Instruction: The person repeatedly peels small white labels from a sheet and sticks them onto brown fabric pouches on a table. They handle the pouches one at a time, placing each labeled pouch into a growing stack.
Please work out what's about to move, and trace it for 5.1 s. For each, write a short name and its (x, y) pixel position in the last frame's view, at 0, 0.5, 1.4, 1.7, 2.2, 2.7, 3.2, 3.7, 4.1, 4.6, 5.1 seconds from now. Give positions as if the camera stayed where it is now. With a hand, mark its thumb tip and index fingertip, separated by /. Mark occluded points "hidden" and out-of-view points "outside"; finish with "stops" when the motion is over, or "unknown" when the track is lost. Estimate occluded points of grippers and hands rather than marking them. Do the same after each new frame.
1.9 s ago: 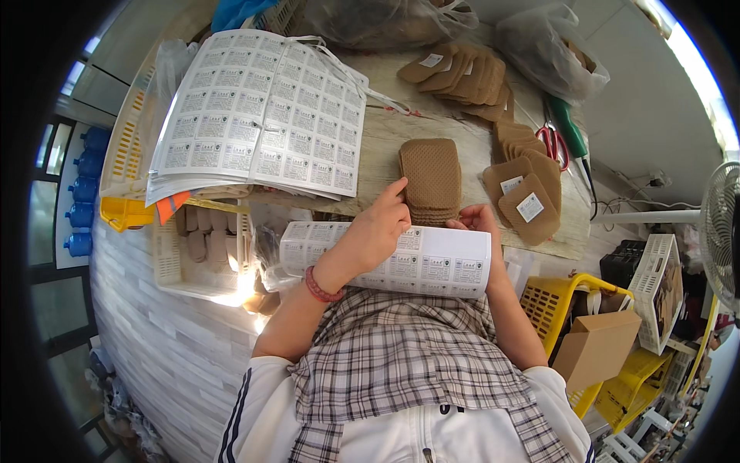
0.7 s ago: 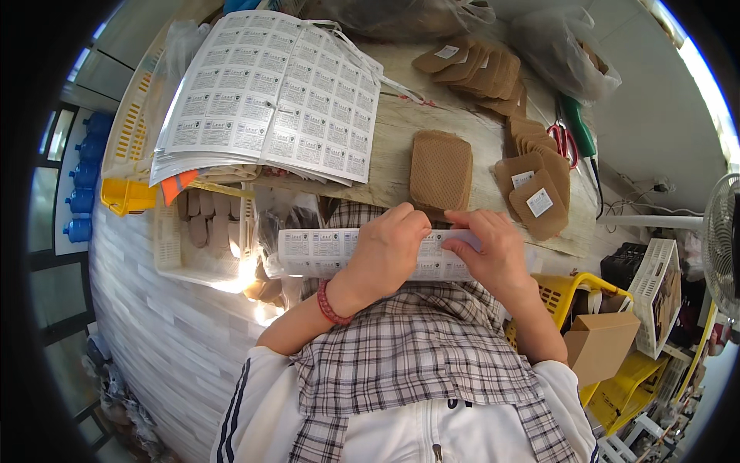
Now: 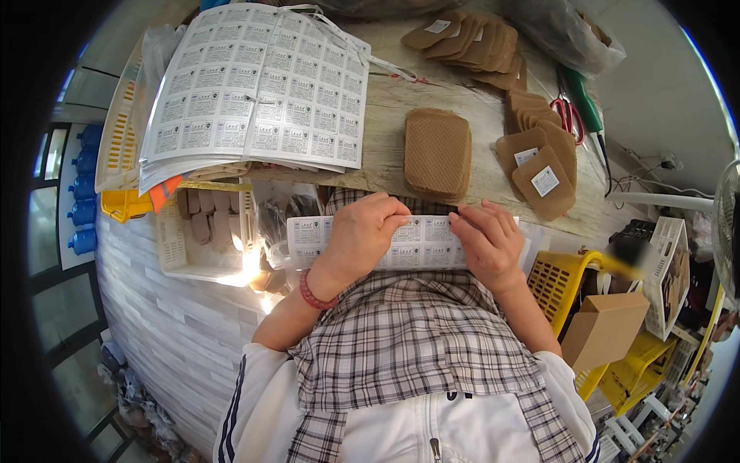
folded white label sheet: (405, 242) (406, 231) (403, 220) (403, 220) (402, 220) (402, 223) (401, 224) (410, 225) (410, 235) (409, 237) (406, 231)
brown fabric pouch: (436, 154) (436, 154) (436, 154) (436, 154) (436, 154) (436, 154) (440, 153) (526, 145) (513, 156) stops
small white label: (437, 228) (467, 230) (446, 149) (445, 150) (444, 151) (443, 152) (442, 150) (531, 138) (518, 147) stops
small white label: hidden hidden hidden hidden hidden hidden hidden hidden (425, 219) (423, 220) (469, 191)
left hand: (402, 218)/(403, 216) (403, 207)/(403, 204) (414, 196)/(416, 194) (414, 197)/(416, 193) (414, 198)/(417, 198) (419, 199)/(416, 198) (416, 195)/(412, 195) (416, 198)/(415, 197) (420, 202)/(419, 200) (412, 206)/(409, 205) (403, 203)/(403, 203)
right hand: (462, 229)/(456, 217) (458, 238)/(460, 240) (459, 138)/(460, 137) (458, 139)/(460, 138) (456, 142)/(459, 139) (455, 143)/(469, 110) (464, 134)/(468, 124) (554, 129)/(559, 115) (436, 216)/(438, 199) (435, 218)/(437, 213) (481, 184)/(481, 186)

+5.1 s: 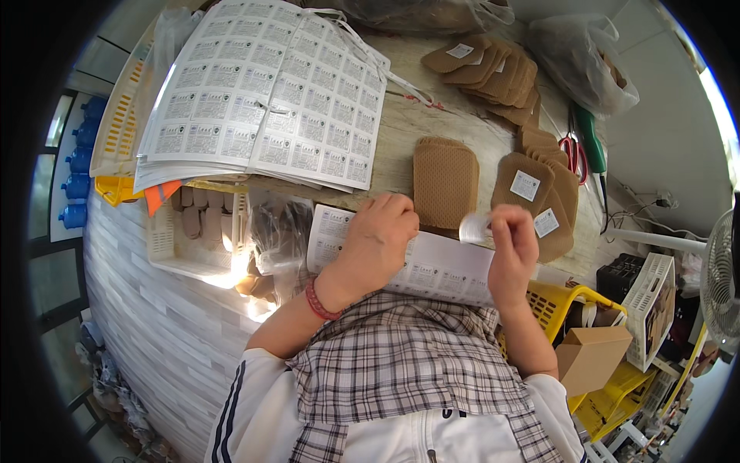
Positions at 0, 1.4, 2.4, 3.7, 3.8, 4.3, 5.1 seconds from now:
folded white label sheet: (407, 259) (417, 262) (426, 262) (417, 276) (419, 276) (424, 272) (426, 271)
brown fabric pouch: (445, 186) (445, 186) (452, 181) (538, 175) stops
small white label: (475, 228) (447, 180) (458, 172) (540, 170) stops
small white label: hidden hidden hidden (415, 255) (418, 255) (463, 192) (442, 181)
right hand: (488, 222)/(487, 224) (459, 176)/(465, 167) (481, 168)/(488, 162) (436, 257)/(435, 250) (432, 259)/(433, 255) (475, 184)/(476, 185) (453, 170)/(456, 169)

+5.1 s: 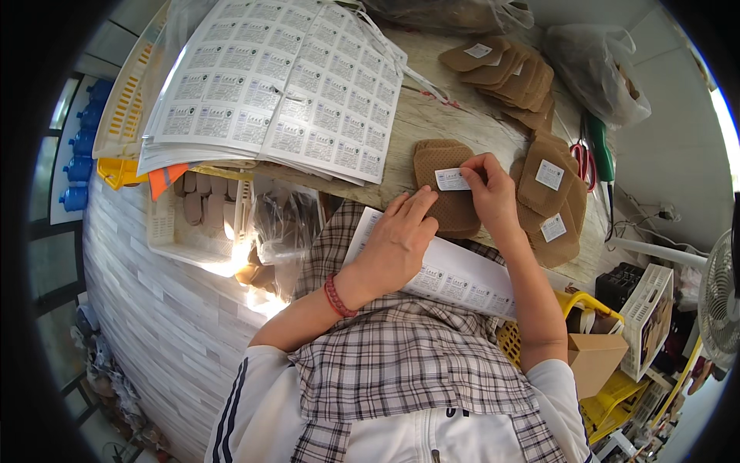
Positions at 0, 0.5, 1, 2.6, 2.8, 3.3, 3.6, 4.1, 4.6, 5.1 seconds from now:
brown fabric pouch: (447, 190) (447, 190) (449, 191) (528, 196) stops
small white label: (452, 179) (448, 182) (450, 183) (526, 186) stops
small white label: hidden hidden hidden (407, 253) (416, 250) (470, 184) (452, 179) stops
left hand: (423, 234)/(424, 233) (425, 235)/(425, 232) (427, 234)/(423, 234) (393, 238)/(391, 235) (393, 237)/(391, 235) (419, 230)/(417, 227) (425, 229)/(423, 225) stops
right hand: (464, 169)/(467, 168) (461, 174)/(465, 162) (467, 170)/(470, 158) (430, 260)/(426, 248) (424, 260)/(428, 257) (482, 176)/(481, 177) (462, 168)/(463, 168) (460, 169)/(465, 168) (460, 175)/(464, 151) (472, 165)/(473, 163)

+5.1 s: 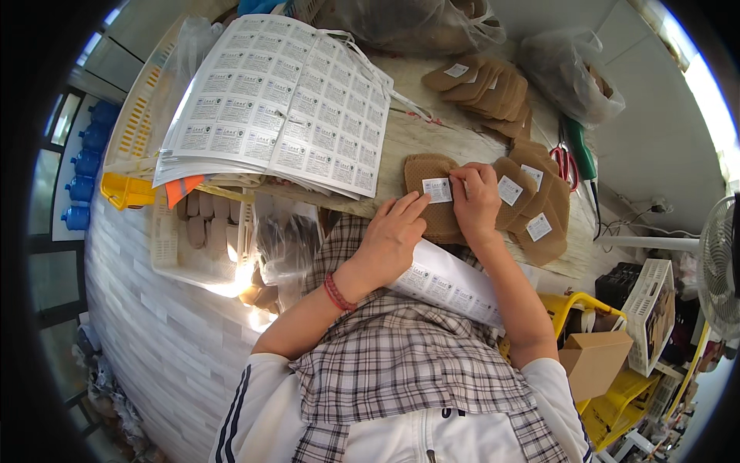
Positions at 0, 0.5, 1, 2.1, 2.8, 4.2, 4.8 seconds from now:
folded white label sheet: (435, 275) (442, 276) (437, 287) (445, 293) (453, 266) stops
brown fabric pouch: (437, 198) (508, 176) (492, 193) stops
brown fabric pouch: hidden (435, 196) (435, 196) (435, 196) (435, 196) (433, 197) (449, 186)
small white label: (437, 190) (513, 168) (497, 185) (497, 185) (497, 185) (497, 185) hidden
small white label: hidden hidden (385, 258) (395, 271) (443, 192) (437, 191) (457, 179)
left hand: (418, 236)/(413, 234) (414, 236)/(410, 234) (384, 254)/(388, 251) (397, 261)/(396, 258) (409, 237)/(413, 231) (407, 235)/(410, 232) (409, 224)/(408, 224)
right hand: (457, 176)/(458, 173) (531, 169)/(539, 160) (404, 265)/(405, 247) (400, 283)/(398, 281) (454, 182)/(455, 181) (450, 182)/(453, 167) (480, 173)/(483, 169)

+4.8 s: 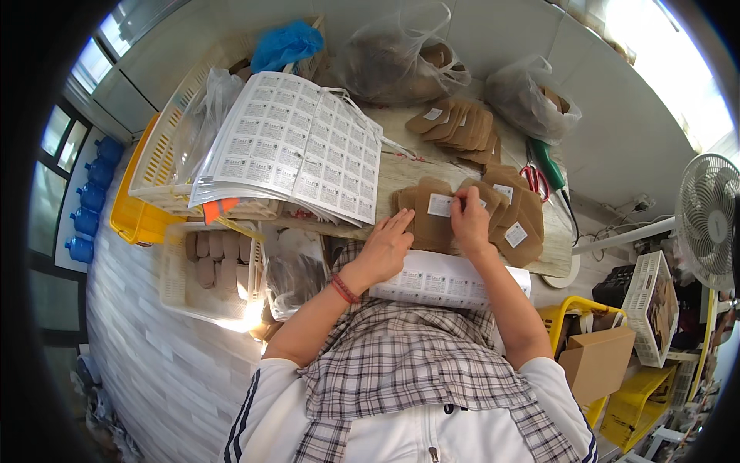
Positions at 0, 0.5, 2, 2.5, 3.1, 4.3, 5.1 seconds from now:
folded white label sheet: (449, 280) (439, 267) (401, 296) (401, 301) (404, 295) (357, 280) (357, 282)
brown fabric pouch: (435, 212) (487, 204) stops
small white label: (441, 205) (489, 200) stops
left hand: (404, 247)/(403, 247) (379, 251)/(378, 248) (320, 301)/(326, 283) (332, 290)/(339, 280) (400, 289)/(394, 290) (305, 262)/(309, 254) (397, 261)/(397, 258)
right hand: (459, 198)/(462, 194) (509, 262)/(528, 239) (470, 304)/(475, 285) (467, 301)/(478, 298) (425, 293)/(431, 287) (423, 277)/(430, 275) (443, 260)/(449, 246)

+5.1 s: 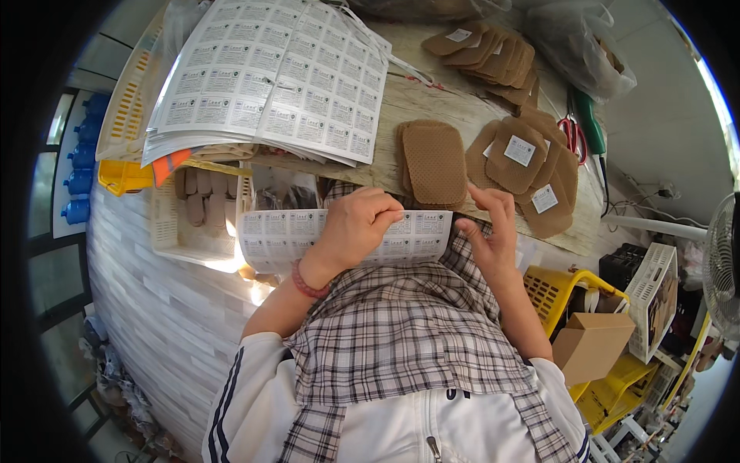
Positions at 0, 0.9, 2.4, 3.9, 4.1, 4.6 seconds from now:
folded white label sheet: (345, 237) (355, 242) (359, 213) (362, 220) (360, 219) (355, 234)
brown fabric pouch: (436, 164) (436, 164) (436, 164) (461, 157) (516, 154) (516, 155)
small white label: (432, 223) (443, 249) (439, 158) (465, 149) (521, 148) (522, 153)
left hand: (397, 214)/(397, 209) (404, 213)/(401, 213) (414, 207)/(418, 204) (420, 205)/(415, 204) (419, 198)/(416, 197) (414, 211)/(414, 208)
right hand: (455, 219)/(464, 203) (461, 244)/(462, 243) (453, 152)/(457, 149) (490, 140)/(495, 136) (540, 144)/(549, 132) (433, 219)/(430, 213)

